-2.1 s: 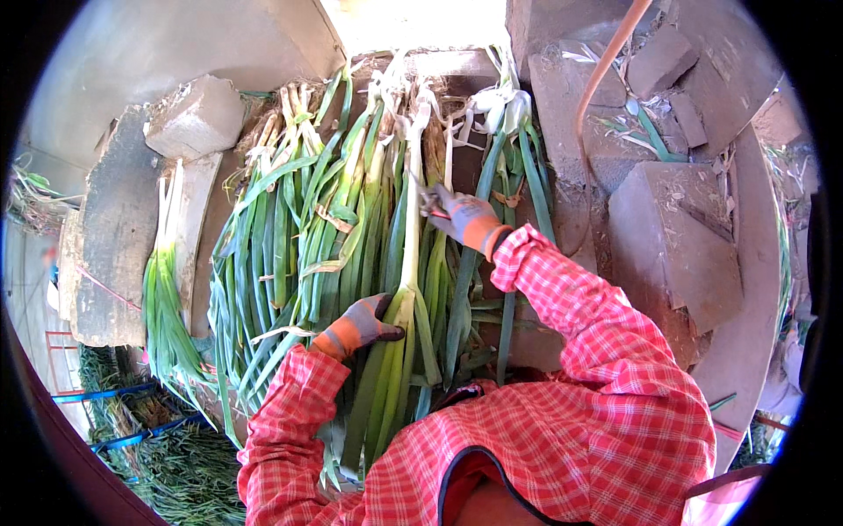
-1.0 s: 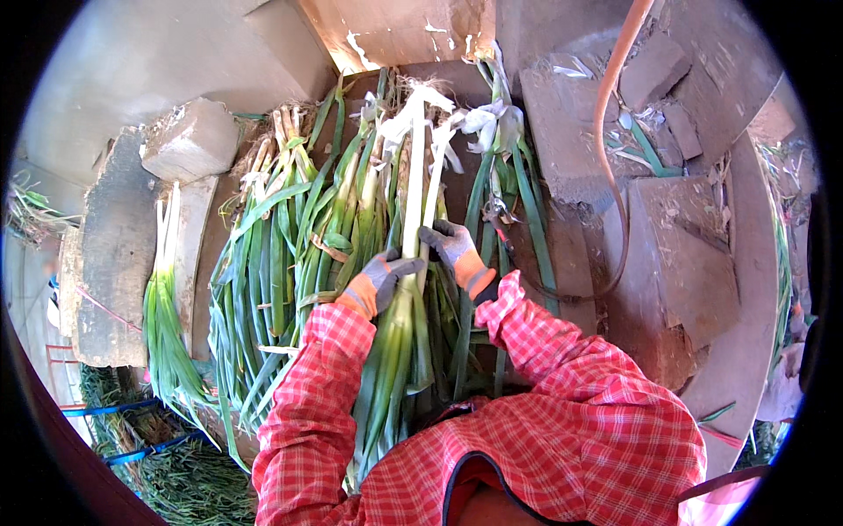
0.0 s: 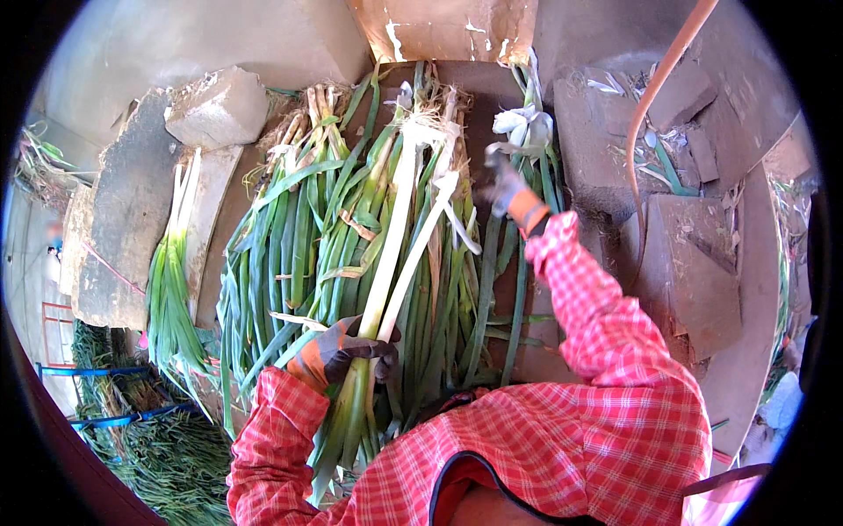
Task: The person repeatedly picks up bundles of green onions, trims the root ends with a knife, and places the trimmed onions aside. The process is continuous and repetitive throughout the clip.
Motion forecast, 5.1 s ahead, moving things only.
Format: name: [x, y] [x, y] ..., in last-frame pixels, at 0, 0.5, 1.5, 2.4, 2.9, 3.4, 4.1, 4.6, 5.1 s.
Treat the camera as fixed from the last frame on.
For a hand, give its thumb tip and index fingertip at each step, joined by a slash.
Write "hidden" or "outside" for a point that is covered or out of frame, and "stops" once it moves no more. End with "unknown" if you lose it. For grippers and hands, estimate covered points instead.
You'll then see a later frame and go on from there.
metal air gun with red trigger and hose: [523, 221] [523, 221] hidden [525, 252] [529, 232] [476, 285] [511, 281] [495, 290] [489, 187]
pair of green onions: [375, 316] [375, 354] [347, 357] [174, 232] [174, 232] hidden hidden hidden hidden
left hand: [387, 349]/[394, 339] [386, 394]/[390, 380] [329, 413]/[341, 393] [250, 202]/[242, 168] [437, 264]/[425, 224] [471, 277]/[473, 271] [481, 296]/[474, 258] [476, 296]/[461, 244] [481, 290]/[462, 246]
right hand: [476, 162]/[478, 158] [501, 141]/[507, 133] [461, 137]/[461, 127] [521, 261]/[541, 238] [525, 249]/[537, 230] [488, 303]/[503, 255] [519, 302]/[518, 260] [502, 309]/[500, 268] [489, 199]/[495, 173]

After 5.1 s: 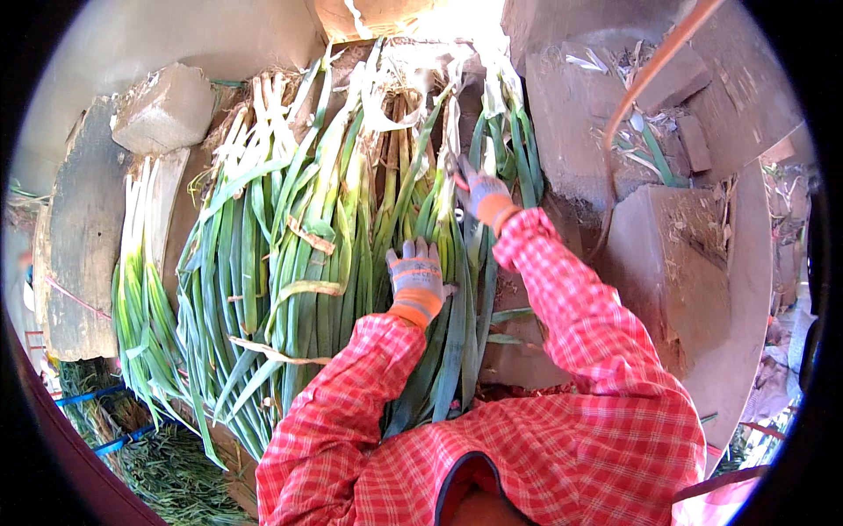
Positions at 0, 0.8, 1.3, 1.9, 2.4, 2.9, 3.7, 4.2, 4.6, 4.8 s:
metal air gun with red trigger and hose: [457, 175] [481, 265] [470, 258] [487, 243] hidden hidden hidden [506, 251] [492, 244] [502, 248]
thick green onion: [445, 217] [417, 238] [442, 253] [428, 274] [412, 280] [340, 354] [255, 391] [155, 368] [93, 279] [93, 279]
left hand: [453, 291]/[430, 243] [422, 255]/[422, 232] [445, 265]/[440, 247] [423, 287]/[428, 266] [433, 308]/[423, 296] [316, 459]/[319, 446] [233, 459]/[224, 442] [166, 439]/[155, 421] [102, 295]/[82, 269] [241, 308]/[231, 248]
right hand: [458, 188]/[464, 158] [484, 286]/[494, 242] [480, 282]/[478, 239] [487, 221]/[478, 212] [474, 142]/[456, 137] [457, 67]/[462, 72] [332, 195]/[334, 188] [498, 99]/[495, 71] [488, 232]/[499, 205] [508, 273]/[526, 247]

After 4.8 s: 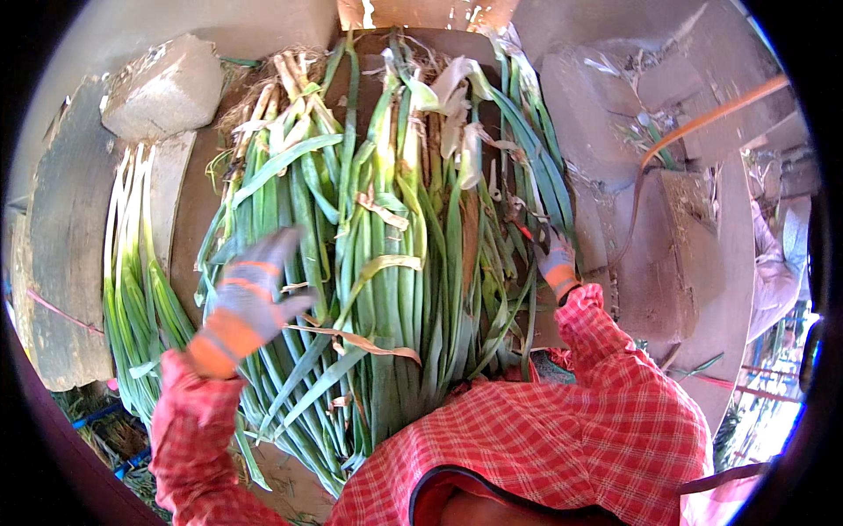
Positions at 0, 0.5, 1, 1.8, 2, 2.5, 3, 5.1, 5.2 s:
metal air gun with red trigger and hose: [522, 226] [524, 218] [517, 248] [525, 254] [493, 258] [470, 270] [449, 134] [477, 281] [476, 281]
bunch of green onions: [389, 217] [389, 217] [460, 238] [442, 245] [424, 243] [412, 246] [429, 218] [427, 256] [427, 257]
left hand: [308, 300]/[295, 230] [324, 103]/[317, 105] [502, 285]/[488, 238] [432, 245]/[426, 212] [398, 241]/[392, 221] [391, 244]/[382, 229] [434, 251]/[423, 226] [422, 257]/[418, 254] [422, 256]/[420, 255]
right hand: [534, 248]/[548, 223] [531, 234]/[538, 226] [534, 268]/[538, 250] [539, 278]/[547, 233] [509, 284]/[511, 238] [493, 292]/[487, 247] [450, 139]/[456, 131] [501, 302]/[501, 258] [499, 303]/[500, 258]

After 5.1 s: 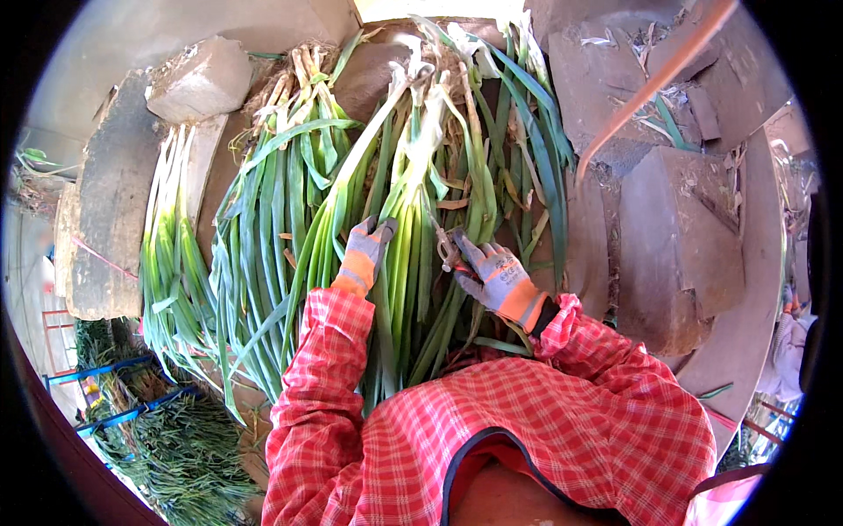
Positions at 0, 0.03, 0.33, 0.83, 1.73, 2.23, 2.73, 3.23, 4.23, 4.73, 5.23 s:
metal air gun with red trigger and hose: [448, 252] [447, 253] [447, 194] [443, 146] [526, 236] [466, 245] [459, 137] [463, 170] [473, 130] [496, 147] hidden
bunch of green onions: [402, 224] [401, 224] [411, 214] [407, 194] [450, 216] [407, 213] [417, 196] [417, 196] [416, 192] [410, 220] [444, 236]
left hand: [394, 223]/[396, 222] [393, 222]/[396, 222] [395, 224]/[397, 225] [382, 217]/[388, 220] [459, 226]/[454, 202] [386, 216]/[400, 209] [414, 222]/[410, 209] [422, 226]/[420, 210] [415, 244]/[409, 224] [396, 287]/[390, 267] [412, 284]/[410, 267]
right hand: [462, 274]/[465, 229] [460, 275]/[464, 229] [452, 208]/[459, 171] [446, 158]/[455, 139] [528, 254]/[538, 221] [476, 266]/[483, 221] [458, 147]/[466, 133] [464, 177]/[476, 149] [469, 143]/[477, 124] [489, 149]/[501, 133] [469, 181]/[467, 181]

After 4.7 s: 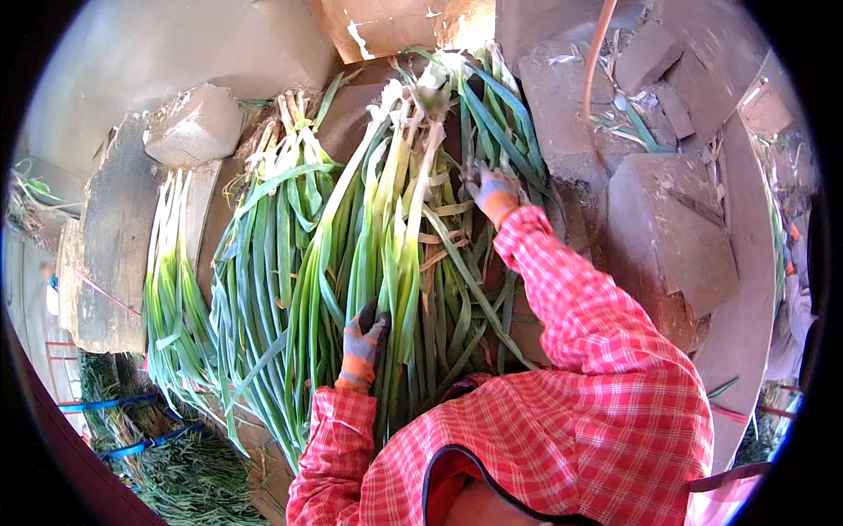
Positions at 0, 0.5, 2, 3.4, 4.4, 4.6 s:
bunch of green onions: [393, 256] [426, 269] [433, 294] [418, 258] [411, 241] [404, 238]
left hand: [384, 321]/[378, 302] [399, 317]/[397, 301] [334, 205]/[318, 189] [308, 186]/[301, 175] [434, 226]/[439, 216] [426, 228]/[429, 217]
right hand: [465, 180]/[475, 163] [445, 214]/[444, 214] [438, 155]/[432, 161] [443, 142]/[447, 142] [465, 101]/[449, 104] [452, 117]/[461, 111]

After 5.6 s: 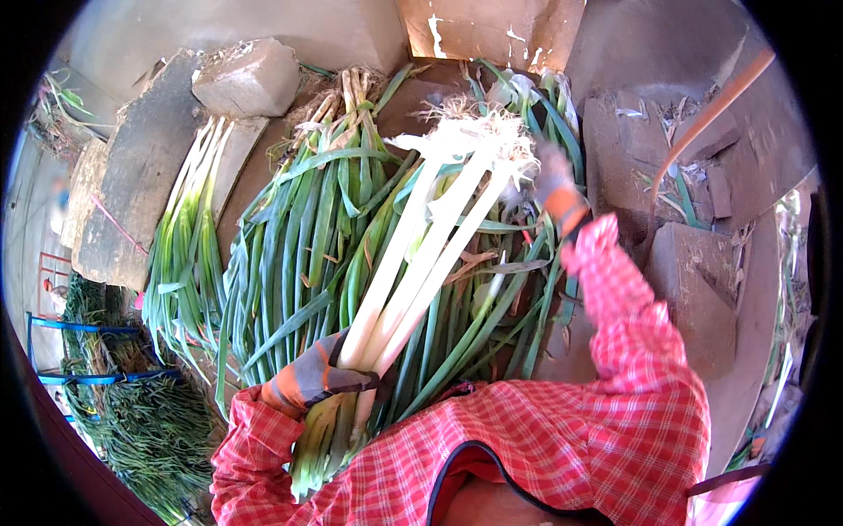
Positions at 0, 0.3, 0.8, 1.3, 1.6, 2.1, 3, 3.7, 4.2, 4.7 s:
metal air gun with red trigger and hose: [527, 237] [527, 237] [527, 237] [527, 237] [527, 237] [527, 237] [527, 237] [527, 237] [556, 181] [530, 313]
bunch of green onions: [382, 322] [397, 325] [419, 349] [389, 358] [267, 323] [68, 304] hidden hidden hidden hidden
loose onion leaves and peels: hidden hidden [523, 177] [562, 176] [553, 179] [534, 185] [534, 185] [529, 147] [542, 157] [542, 157]
left hand: [375, 387]/[382, 354] [393, 386]/[406, 351] [400, 415]/[408, 375] [371, 425]/[373, 384] [280, 327]/[283, 295] [57, 255]/[67, 242] [298, 190]/[300, 151] [458, 138]/[440, 105] [497, 307]/[496, 268] [530, 293]/[526, 306]
right hand: [509, 179]/[528, 140] [481, 202]/[480, 181] [536, 200]/[537, 187] [570, 148]/[575, 148] [434, 189]/[420, 134] [360, 378]/[323, 362] [537, 274]/[568, 273] [564, 152]/[565, 141] [563, 239]/[563, 241] [546, 367]/[564, 333]

